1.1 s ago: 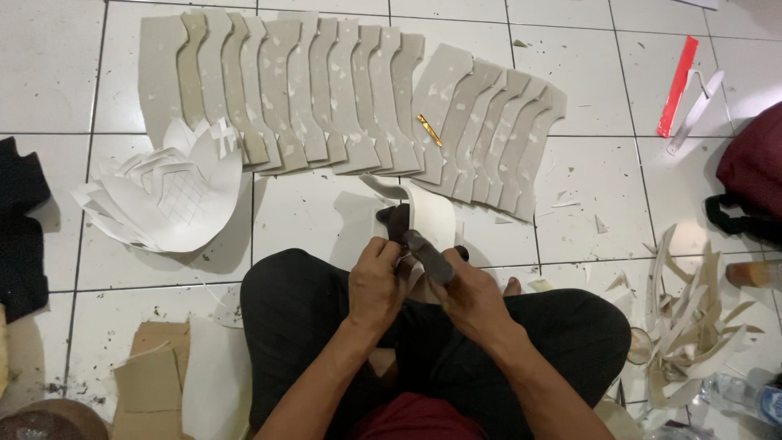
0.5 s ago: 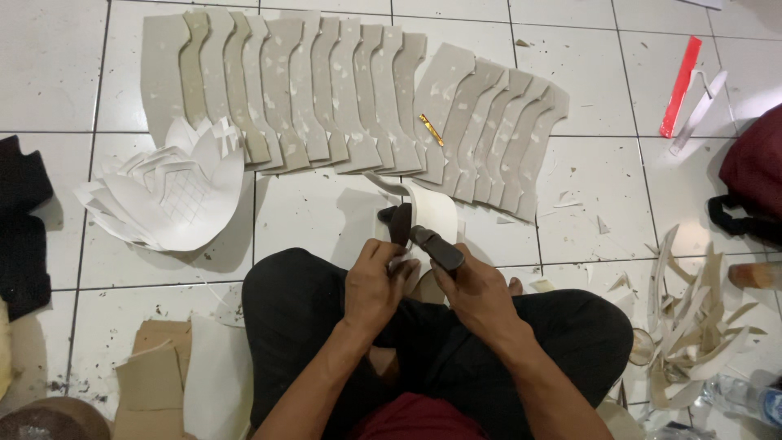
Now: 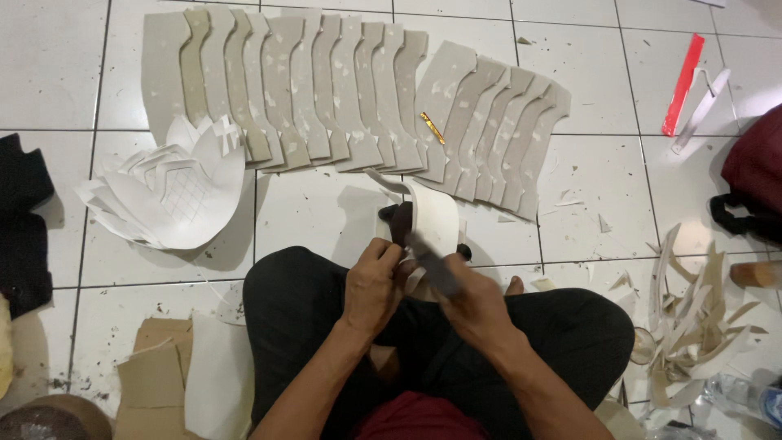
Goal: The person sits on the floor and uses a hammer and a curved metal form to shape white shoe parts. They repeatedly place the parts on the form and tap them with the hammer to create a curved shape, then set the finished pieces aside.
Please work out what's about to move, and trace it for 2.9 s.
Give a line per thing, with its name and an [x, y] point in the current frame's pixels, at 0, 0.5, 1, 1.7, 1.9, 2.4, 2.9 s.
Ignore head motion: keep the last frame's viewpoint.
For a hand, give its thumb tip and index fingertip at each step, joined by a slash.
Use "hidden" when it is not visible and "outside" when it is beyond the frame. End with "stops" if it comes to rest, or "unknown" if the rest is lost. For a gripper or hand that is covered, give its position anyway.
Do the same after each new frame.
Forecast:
dark metal hammer: [436, 269] [433, 264] [511, 232] [500, 249] [498, 251] [549, 272] [549, 272]
white and beige shoe part: [434, 224] [434, 223] [430, 233] [479, 295] [491, 320] [581, 340] [493, 254]
left hand: [416, 263]/[401, 265] [411, 263]/[391, 245] [410, 261]/[390, 253] [437, 304]/[439, 257] [429, 320]/[440, 275] [520, 400]/[529, 312] [453, 319]/[460, 287]
right hand: [438, 283]/[446, 279] [431, 288]/[439, 281] [490, 229]/[490, 241] [486, 247]/[482, 254] [496, 247]/[504, 250] [514, 308]/[484, 311] [479, 306]/[460, 276]

